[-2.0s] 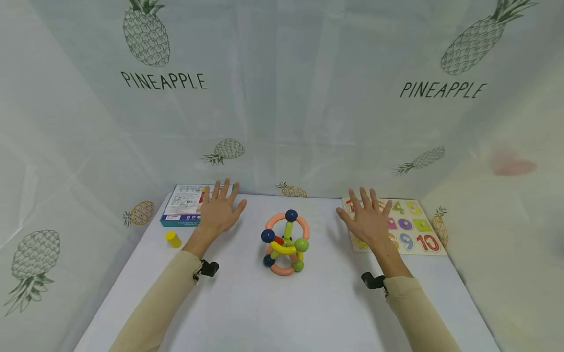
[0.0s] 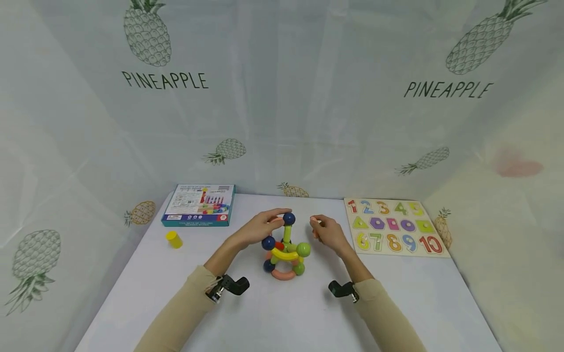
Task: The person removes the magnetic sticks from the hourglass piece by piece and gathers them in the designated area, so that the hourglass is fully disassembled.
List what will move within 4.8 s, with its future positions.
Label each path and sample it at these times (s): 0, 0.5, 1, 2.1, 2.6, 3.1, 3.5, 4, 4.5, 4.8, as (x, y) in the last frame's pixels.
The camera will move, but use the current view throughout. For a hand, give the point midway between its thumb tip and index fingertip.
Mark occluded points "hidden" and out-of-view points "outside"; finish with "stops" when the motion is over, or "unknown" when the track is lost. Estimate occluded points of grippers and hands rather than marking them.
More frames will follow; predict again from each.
pink curved magnetic stick: (316, 223) (314, 233) (314, 235) hidden hidden (314, 237) stops
dark blue magnetic ball: (289, 219) (290, 220) (290, 222) (289, 222) (290, 222) (303, 208) (303, 213) stops
left hand: (290, 218) (290, 219) (290, 221) (286, 228) stops
right hand: (312, 221) (313, 230) (313, 233) (286, 227) (287, 225) (300, 211) (303, 215) (304, 216) (305, 208) (295, 213)

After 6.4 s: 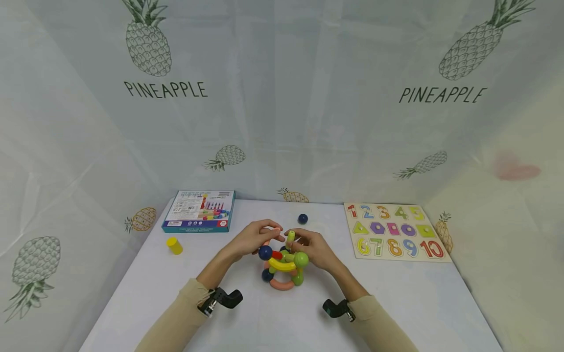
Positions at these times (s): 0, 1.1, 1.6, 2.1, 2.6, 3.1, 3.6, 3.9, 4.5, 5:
short green magnetic stick: (290, 240) (322, 282) stops
short red magnetic stick: (277, 255) (277, 255) (277, 255) (277, 255) (277, 254) (275, 244) (270, 245) stops
dark blue magnetic ball: (265, 252) (265, 252) (265, 252) (265, 252) (265, 250) (263, 234) (258, 232) stops
yellow curved magnetic stick: (281, 266) (281, 267) (281, 267) (281, 267) (279, 266) (271, 256) (260, 253) (255, 255) stops
left hand: (282, 233) (281, 234) (281, 234) (284, 232) (282, 229) (277, 228) (273, 227) (271, 228) (270, 225) (272, 230)
right hand: (288, 243) (322, 280) (322, 280) (295, 239) (279, 235) (284, 229) (286, 227) (280, 234) (272, 236) (272, 234)

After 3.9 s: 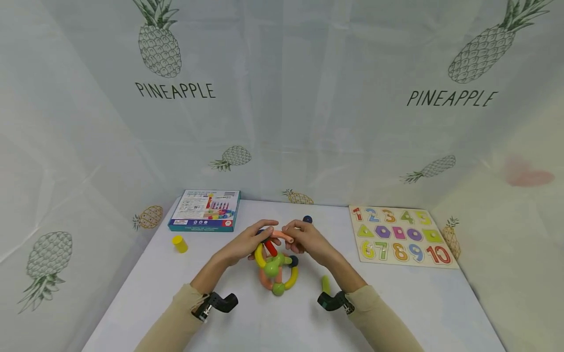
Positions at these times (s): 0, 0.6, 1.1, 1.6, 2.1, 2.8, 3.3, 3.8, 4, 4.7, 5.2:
pink curved magnetic stick: (282, 235) (278, 235) (279, 232) (299, 226) (327, 232) (325, 242) stops
right hand: (284, 235) (276, 237) (277, 235) (299, 229) (327, 233) (326, 240) (326, 239) (326, 240) (326, 240) (328, 241) (308, 235)

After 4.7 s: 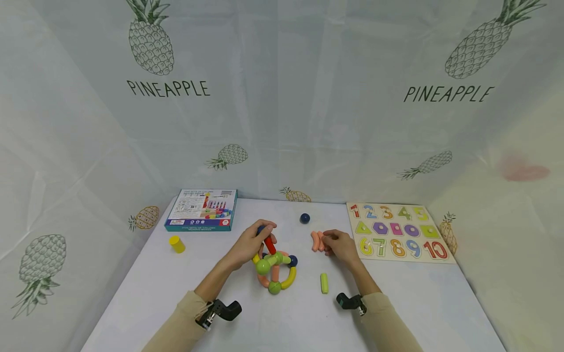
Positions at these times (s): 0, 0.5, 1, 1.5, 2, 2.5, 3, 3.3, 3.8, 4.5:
short red magnetic stick: (270, 245) (270, 246) (270, 245) (273, 245) (277, 239) (276, 239) (301, 235) (327, 252) (332, 283) (330, 286)
right hand: (325, 239) (305, 233) (266, 243) (267, 241) (270, 243) (270, 241) (298, 235) (325, 248) (333, 281) (331, 272)

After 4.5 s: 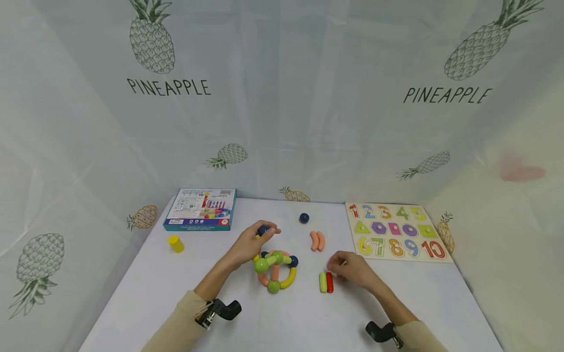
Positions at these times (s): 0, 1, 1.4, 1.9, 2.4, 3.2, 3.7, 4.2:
dark blue magnetic ball: (264, 230) (269, 235) (277, 229) (288, 220) (321, 215) (316, 219) stops
yellow curved magnetic stick: (256, 256) (257, 259) (258, 248) (259, 243) stops
right hand: (331, 271) (268, 239) (272, 233) (286, 221) (320, 215) (316, 218) (319, 218) (291, 222)

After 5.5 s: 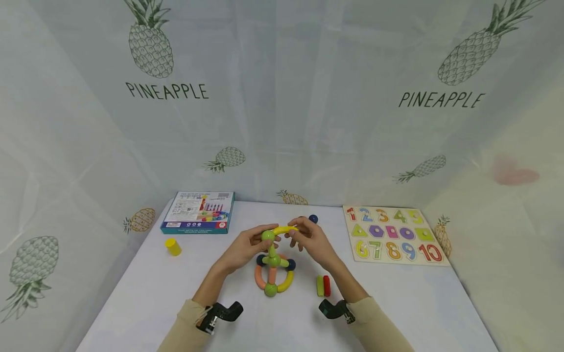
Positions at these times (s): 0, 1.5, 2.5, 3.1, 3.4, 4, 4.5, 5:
yellow curved magnetic stick: (285, 229) (290, 240) (328, 239) (326, 245) stops
left hand: (275, 237) (283, 259) stops
right hand: (290, 231) (287, 243) (327, 233) (326, 240) (325, 241) (324, 240) (289, 236) (275, 242)

